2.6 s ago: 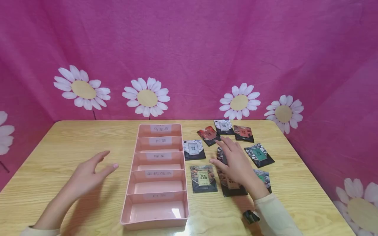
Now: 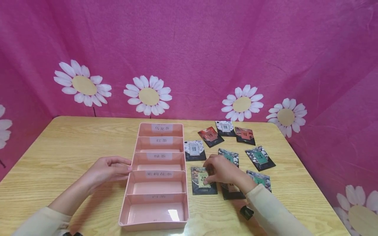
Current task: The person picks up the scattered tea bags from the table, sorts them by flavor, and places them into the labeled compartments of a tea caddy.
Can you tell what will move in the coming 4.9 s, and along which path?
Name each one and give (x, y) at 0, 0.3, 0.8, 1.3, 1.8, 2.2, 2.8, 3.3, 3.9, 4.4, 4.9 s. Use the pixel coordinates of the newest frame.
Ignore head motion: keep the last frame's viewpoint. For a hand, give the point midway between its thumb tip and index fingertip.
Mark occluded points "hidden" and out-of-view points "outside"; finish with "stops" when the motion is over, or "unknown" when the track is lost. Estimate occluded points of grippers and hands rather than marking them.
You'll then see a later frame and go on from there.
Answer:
yellow-label tea bag: (204, 180) (204, 180) (203, 181) (204, 182) (203, 185) (202, 185) (202, 178) (204, 170) (204, 160) (202, 154) (196, 141)
right hand: (205, 172) (205, 172) (205, 172) (207, 171) (207, 172) (208, 172) (211, 165) (211, 159) (212, 149) (210, 142) (204, 130)

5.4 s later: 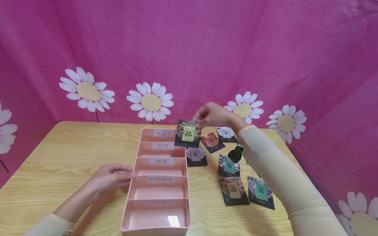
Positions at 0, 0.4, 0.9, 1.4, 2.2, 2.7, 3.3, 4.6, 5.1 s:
yellow-label tea bag: (188, 134) (179, 125) (172, 123) (169, 126) (171, 134) (171, 139) (170, 140) stops
right hand: (198, 125) (191, 119) (183, 116) (178, 119) (180, 128) (179, 135) (181, 137) (194, 144) (208, 155)

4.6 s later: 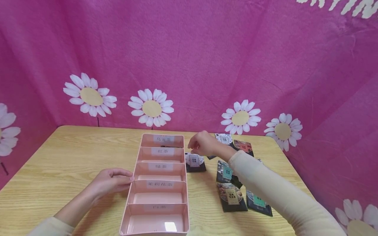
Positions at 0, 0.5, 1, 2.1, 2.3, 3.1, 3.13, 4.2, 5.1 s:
yellow-label tea bag: (232, 197) (232, 197) (232, 197) (232, 197) (232, 197) (223, 200) (223, 200) (211, 198) (210, 199)
teal-label tea bag: (227, 172) (227, 172) (227, 172) (227, 172) (227, 172) (234, 172) (234, 172) (236, 175) (236, 177)
right hand: (193, 149) (207, 160) (219, 172) (230, 184) (230, 185) (223, 188) (222, 188) (214, 186) (214, 184)

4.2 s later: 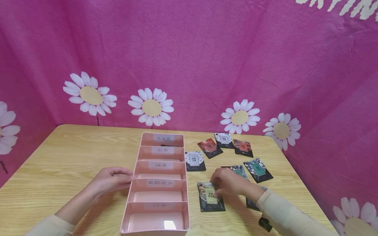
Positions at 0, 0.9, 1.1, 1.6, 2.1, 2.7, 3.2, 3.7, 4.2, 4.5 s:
yellow-label tea bag: (211, 197) (210, 198) (209, 197) (208, 197) (206, 193) (205, 181) (205, 168) (198, 152) (192, 144) (184, 138)
right hand: (213, 185) (214, 183) (214, 182) (214, 180) (214, 177) (212, 167) (213, 157) (206, 141) (198, 132) (191, 127)

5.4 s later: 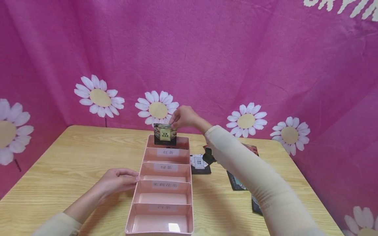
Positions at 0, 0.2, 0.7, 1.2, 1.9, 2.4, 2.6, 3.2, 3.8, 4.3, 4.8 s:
yellow-label tea bag: (165, 134) (161, 139) (161, 145) (161, 147) stops
right hand: (175, 126) (172, 130) (171, 140) (172, 145) (184, 142) (196, 144) (198, 147) (201, 155) (202, 158) (204, 158) (205, 156)

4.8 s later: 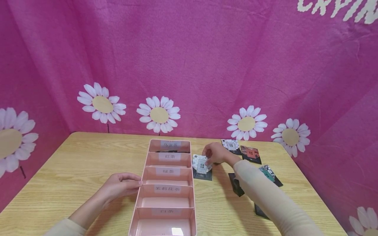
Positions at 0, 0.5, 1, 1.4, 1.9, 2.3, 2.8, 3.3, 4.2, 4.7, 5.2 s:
white-label tea bag: (203, 167) (204, 167) (205, 164) (206, 162) (208, 161) (210, 161) (213, 162) (214, 165) (194, 179) (179, 199) (169, 212)
right hand: (207, 159) (209, 159) (210, 155) (211, 153) (212, 152) (214, 152) (216, 154) (217, 157) (199, 171) (189, 190) (183, 204)

